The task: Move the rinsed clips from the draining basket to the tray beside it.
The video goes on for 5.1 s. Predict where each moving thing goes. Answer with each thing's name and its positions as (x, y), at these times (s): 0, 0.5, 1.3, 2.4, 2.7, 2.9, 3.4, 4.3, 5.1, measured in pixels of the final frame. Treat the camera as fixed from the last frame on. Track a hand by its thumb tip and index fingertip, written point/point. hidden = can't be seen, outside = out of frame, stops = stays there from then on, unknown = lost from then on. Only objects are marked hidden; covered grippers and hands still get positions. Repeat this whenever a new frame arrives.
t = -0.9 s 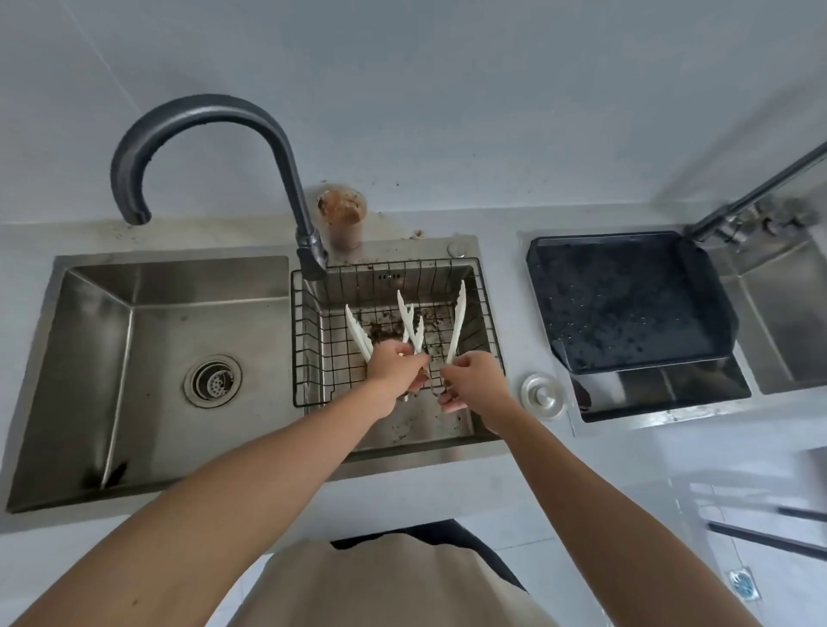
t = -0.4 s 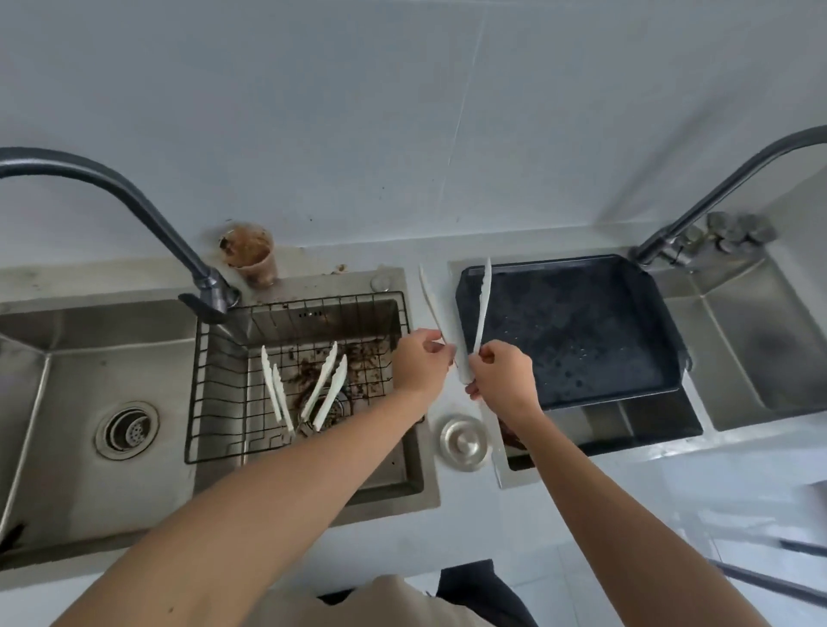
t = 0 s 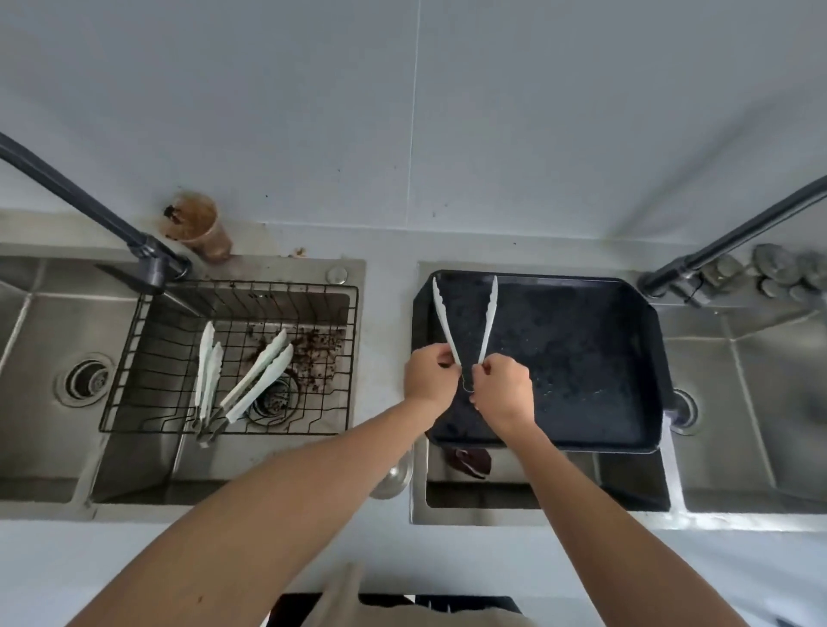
white plastic tongs: (235, 388) (235, 388) (235, 388) (285, 354) (359, 341) (446, 335) (549, 329) (540, 335) (537, 334)
left hand: (458, 363)/(465, 357) (462, 367)/(465, 366) (215, 360)/(208, 353) (247, 342)/(252, 345) (341, 347)/(342, 337) (425, 348)/(423, 321) (539, 356)/(551, 333) (514, 356)/(500, 339) (219, 370)/(212, 358)
right hand: (482, 366)/(479, 385) (491, 367)/(488, 380) (250, 378)/(254, 386) (295, 366)/(294, 383) (380, 345)/(385, 376) (462, 347)/(463, 377) (564, 346)/(564, 365) (560, 351)/(558, 358) (270, 377)/(283, 397)

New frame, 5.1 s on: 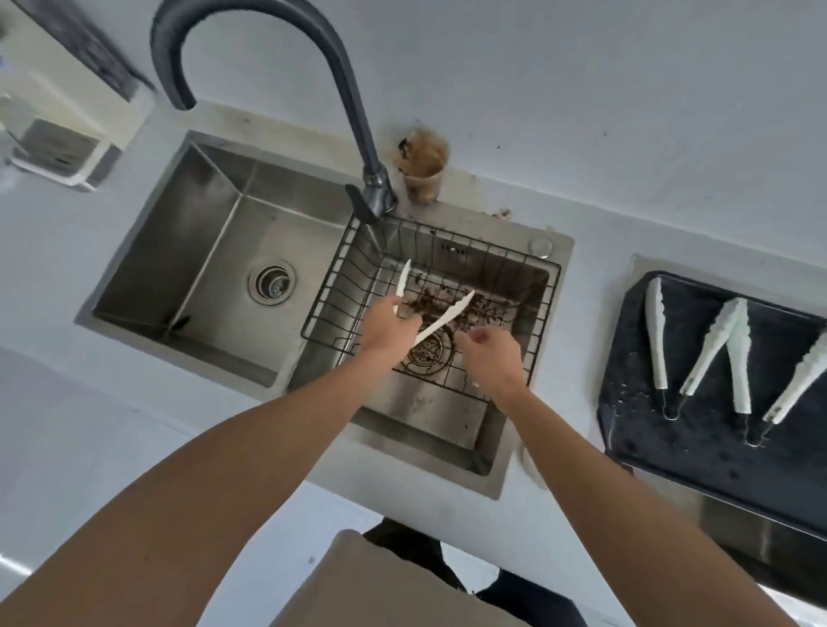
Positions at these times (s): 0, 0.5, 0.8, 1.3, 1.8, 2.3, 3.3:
white plastic tongs: (416, 312) (427, 319) (469, 315) (670, 338) outside outside (823, 400)
left hand: (417, 313)/(407, 299) (406, 324)/(404, 330) (454, 315)/(443, 318) (668, 352)/(662, 350) outside outside outside
right hand: (460, 334)/(468, 357) (429, 340)/(431, 346) (480, 331)/(479, 328) (703, 372)/(695, 382) outside outside outside

